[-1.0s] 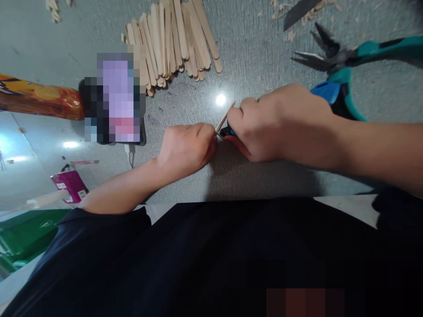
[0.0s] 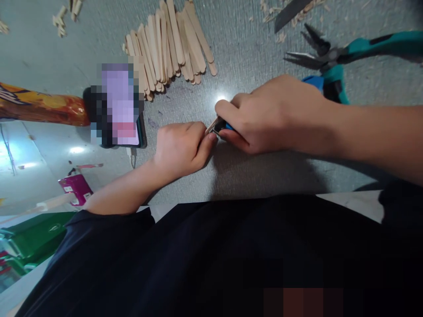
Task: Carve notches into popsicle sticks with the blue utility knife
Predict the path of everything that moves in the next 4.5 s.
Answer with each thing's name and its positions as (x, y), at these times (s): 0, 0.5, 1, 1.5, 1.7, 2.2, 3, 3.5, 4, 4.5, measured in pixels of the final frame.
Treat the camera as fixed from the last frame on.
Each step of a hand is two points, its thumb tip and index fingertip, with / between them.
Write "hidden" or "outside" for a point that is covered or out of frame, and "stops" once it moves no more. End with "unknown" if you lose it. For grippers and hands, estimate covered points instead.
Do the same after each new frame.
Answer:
wooden popsicle stick: (211, 127) (212, 128) (212, 125) (211, 126) (211, 125) (209, 123) (211, 124) (213, 130) (199, 112) (209, 123)
blue utility knife: (268, 107) (266, 106) (266, 108) (266, 110) (266, 111) (262, 112) (264, 113) (268, 114) (276, 102) (266, 115)
left hand: (213, 134)/(200, 145) (215, 135)/(198, 150) (214, 134)/(198, 149) (214, 135)/(199, 149) (213, 135)/(199, 149) (212, 132)/(195, 149) (209, 131)/(195, 148) (213, 138)/(196, 154) (191, 123)/(184, 149) (202, 130)/(191, 152)
right hand: (226, 130)/(224, 112) (220, 134)/(223, 112) (220, 133)/(221, 112) (221, 130)/(217, 111) (220, 129)/(214, 109) (214, 131)/(212, 105) (218, 131)/(227, 118) (221, 134)/(228, 122) (222, 121)/(233, 109) (223, 129)/(231, 113)

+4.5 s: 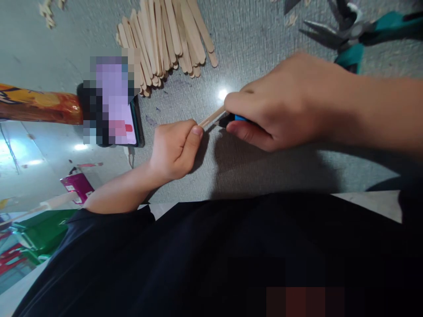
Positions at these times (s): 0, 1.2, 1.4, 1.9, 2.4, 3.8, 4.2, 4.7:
wooden popsicle stick: (209, 120) (214, 128) (214, 128) (213, 131) (213, 129) (206, 111) (224, 131) (231, 135)
blue utility knife: (271, 110) (268, 112) (268, 111) (272, 112) (270, 113) (273, 115) (279, 96) (284, 149)
left hand: (201, 127)/(190, 151) (211, 134)/(196, 151) (211, 134)/(196, 150) (214, 141)/(202, 151) (213, 139)/(203, 151) (203, 128)/(195, 145) (215, 141)/(204, 141) (233, 164)/(216, 150)
right hand: (224, 126)/(233, 108) (225, 129)/(226, 110) (225, 128)/(221, 109) (224, 131)/(226, 119) (222, 130)/(220, 114) (226, 123)/(228, 99) (233, 102)/(235, 95) (246, 122)/(262, 139)

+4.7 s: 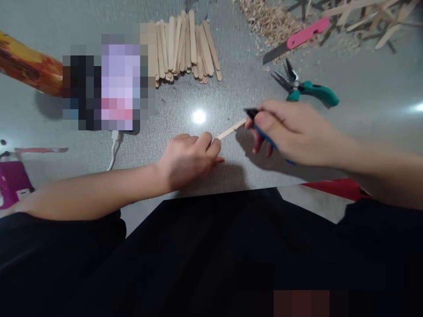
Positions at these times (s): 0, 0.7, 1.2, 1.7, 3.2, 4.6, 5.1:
blue utility knife: (270, 138) (268, 154) (270, 153) (272, 155) hidden (275, 158) (273, 157)
left hand: (227, 156)/(210, 146) (225, 160)/(213, 152) (225, 166)/(215, 157) (226, 167)/(214, 158) (226, 168)/(218, 160) (226, 167)/(220, 159) (223, 167)/(214, 166)
right hand: (246, 117)/(254, 132) (235, 137)/(244, 147) stops

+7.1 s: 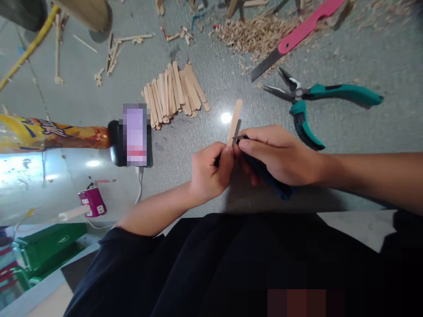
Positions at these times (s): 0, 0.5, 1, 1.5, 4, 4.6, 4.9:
wooden popsicle stick: (232, 132) (232, 135) (233, 135) (236, 141) (232, 140) (235, 143) (237, 142)
blue utility knife: (264, 171) (268, 175) (268, 178) (282, 186) (274, 178) stops
left hand: (235, 145)/(231, 164) (233, 147)/(229, 165) (236, 150)/(229, 164) (238, 157)/(228, 170) (229, 157)/(229, 169) (234, 158)/(229, 170) (235, 160)/(230, 176)
right hand: (231, 145)/(245, 160) (233, 148)/(245, 163) (235, 149)/(246, 167) (232, 155)/(253, 170) (227, 155)/(243, 167) (231, 157)/(247, 170) (228, 161)/(250, 174)

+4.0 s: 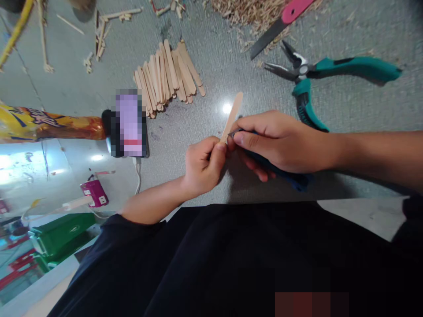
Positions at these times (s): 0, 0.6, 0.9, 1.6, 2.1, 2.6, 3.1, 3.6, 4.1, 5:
blue utility knife: (271, 165) (274, 168) (270, 166) (274, 164) (273, 164) (283, 170) (278, 167) (274, 164) (271, 145) (264, 163)
left hand: (225, 144)/(226, 158) (231, 145)/(226, 158) (230, 146)/(227, 164) (230, 143)/(223, 158) (230, 144)/(218, 161) (231, 151)/(224, 164) (231, 144)/(221, 161) (233, 142)/(223, 158) (230, 143)/(221, 160) (222, 147)/(227, 165)
right hand: (223, 142)/(239, 154) (227, 144)/(244, 157) (224, 148)/(246, 161) (229, 141)/(239, 156) (229, 143)/(242, 157) (223, 149)/(252, 166) (218, 145)/(248, 160) (224, 143)/(248, 161) (230, 140)/(256, 153) (221, 152)/(245, 163)

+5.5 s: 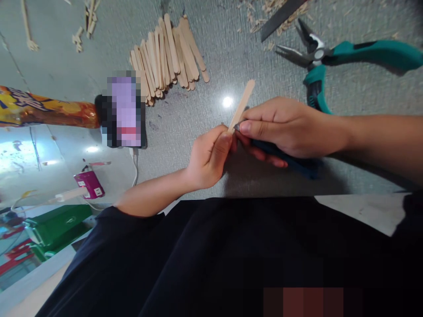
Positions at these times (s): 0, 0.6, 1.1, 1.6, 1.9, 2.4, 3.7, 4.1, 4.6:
blue utility knife: (278, 151) (284, 157) (276, 148) (273, 148) (269, 147) (272, 140) (275, 135) (281, 126) (280, 122)
left hand: (225, 139)/(232, 154) (239, 140)/(235, 153) (239, 135)/(231, 153) (237, 132)/(230, 153) (237, 133)/(234, 151) (241, 136)/(236, 152) (245, 137)/(238, 151) (248, 142)/(236, 151) (250, 142)/(238, 152)
right hand: (226, 131)/(247, 149) (229, 139)/(255, 152) (224, 118)/(249, 136) (224, 124)/(248, 139) (226, 125)/(248, 140) (238, 130)/(254, 147) (239, 128)/(256, 141) (242, 133)/(255, 140) (241, 125)/(255, 135)

